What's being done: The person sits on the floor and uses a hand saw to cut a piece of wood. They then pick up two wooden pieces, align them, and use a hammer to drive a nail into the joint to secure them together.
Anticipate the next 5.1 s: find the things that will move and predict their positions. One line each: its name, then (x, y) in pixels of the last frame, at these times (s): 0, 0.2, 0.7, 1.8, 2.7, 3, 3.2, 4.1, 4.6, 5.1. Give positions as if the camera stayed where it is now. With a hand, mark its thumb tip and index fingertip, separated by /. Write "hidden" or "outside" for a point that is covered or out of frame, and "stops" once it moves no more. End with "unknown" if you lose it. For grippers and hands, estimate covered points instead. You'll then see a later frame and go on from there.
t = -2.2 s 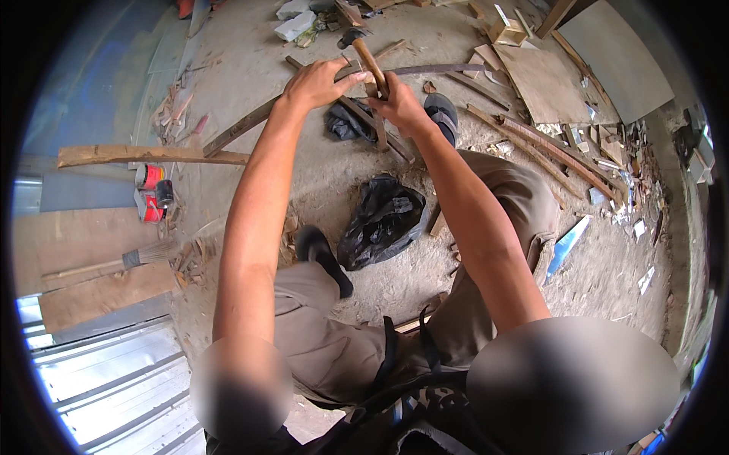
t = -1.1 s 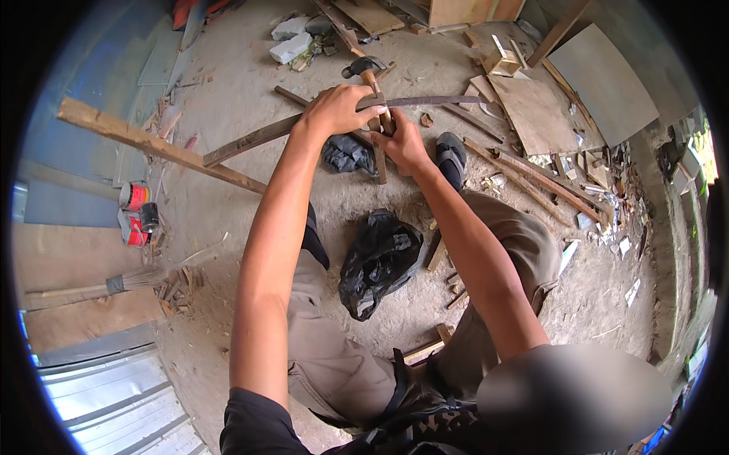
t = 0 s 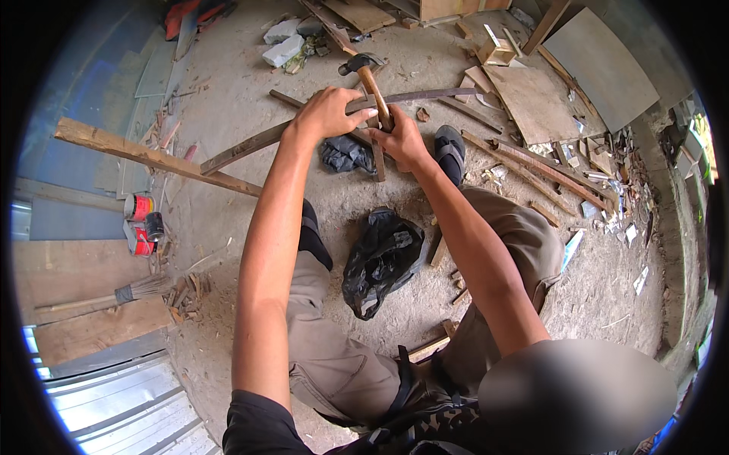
claw hammer with wooden handle: (370, 85) (370, 86) (414, 77) (403, 88) (396, 91) (406, 91) (401, 91) (412, 134) (433, 133) (433, 133)
left hand: (377, 118)/(356, 98) (381, 125)/(354, 103) (384, 122)/(365, 100) (381, 133)/(362, 111) (371, 129)/(361, 103) (371, 129)/(360, 103) (372, 128)/(360, 100) (387, 120)/(360, 97) (389, 121)/(364, 100) (401, 124)/(382, 100)
right hand: (367, 132)/(379, 115) (367, 132)/(378, 115) (420, 112)/(427, 104) (415, 122)/(419, 127) (400, 128)/(411, 130) (405, 125)/(417, 127) (404, 125)/(416, 126) (415, 143)/(410, 127) (366, 143)/(381, 125) (398, 144)/(392, 128)

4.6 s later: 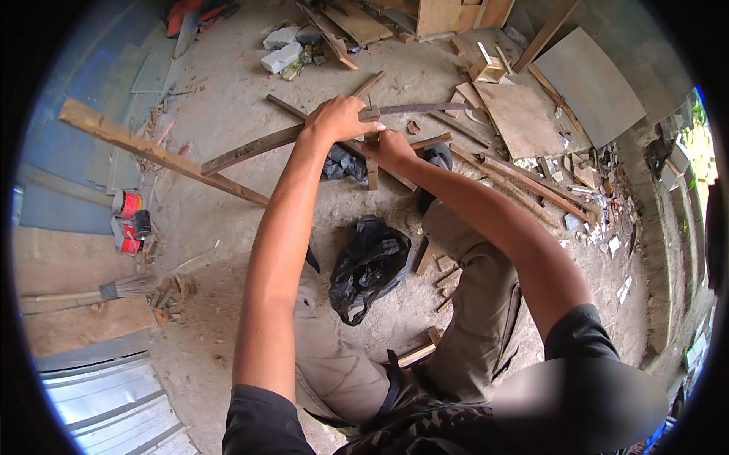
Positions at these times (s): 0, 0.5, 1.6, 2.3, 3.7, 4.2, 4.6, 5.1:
T-shaped wooden frame: (239, 155) (242, 143) (249, 149) (254, 147) stops
left hand: (386, 130)/(363, 109) (398, 134)/(380, 110) (377, 134)/(363, 113) (371, 131)/(364, 118) (368, 131)/(361, 114) (372, 131)/(365, 115) stops
right hand: (362, 151)/(376, 135) (392, 154)/(387, 138) (356, 150)/(369, 132) (357, 152)/(365, 133) (375, 113)/(352, 121) stops

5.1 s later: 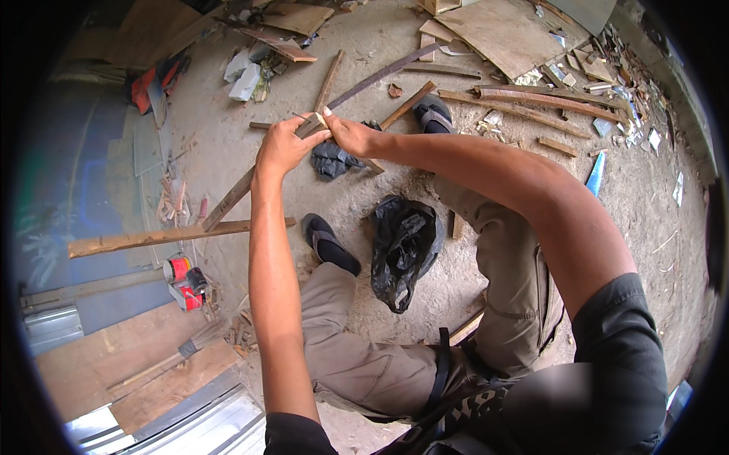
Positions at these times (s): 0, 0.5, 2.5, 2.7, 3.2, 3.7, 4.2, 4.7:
claw hammer with wooden handle: (404, 107) (404, 107) (273, 110) (281, 114) (265, 95) (275, 121) (263, 152) (290, 117)
right hand: (324, 115)/(308, 129) (340, 103)/(346, 113) (371, 121)/(388, 108) (377, 117)/(391, 97) (367, 116)/(381, 96) (377, 132)/(376, 99) (369, 153)/(355, 114) (379, 124)/(384, 103)

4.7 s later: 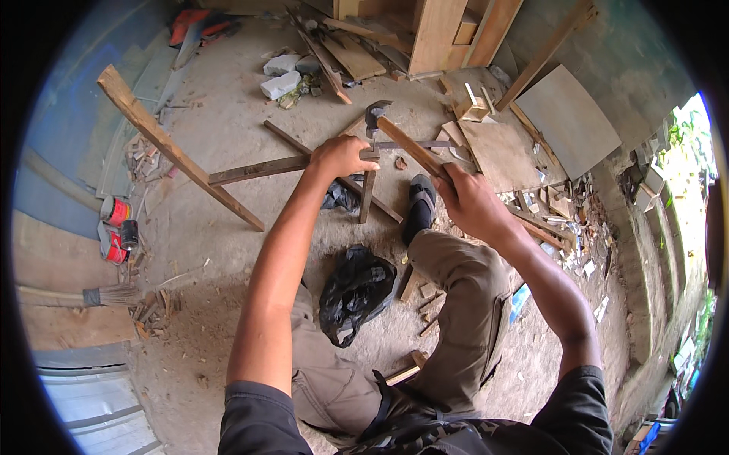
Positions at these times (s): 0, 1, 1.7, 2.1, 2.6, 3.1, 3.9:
claw hammer with wooden handle: (406, 142) (408, 145) (404, 147) (406, 142) (409, 120) (403, 147) (407, 130)

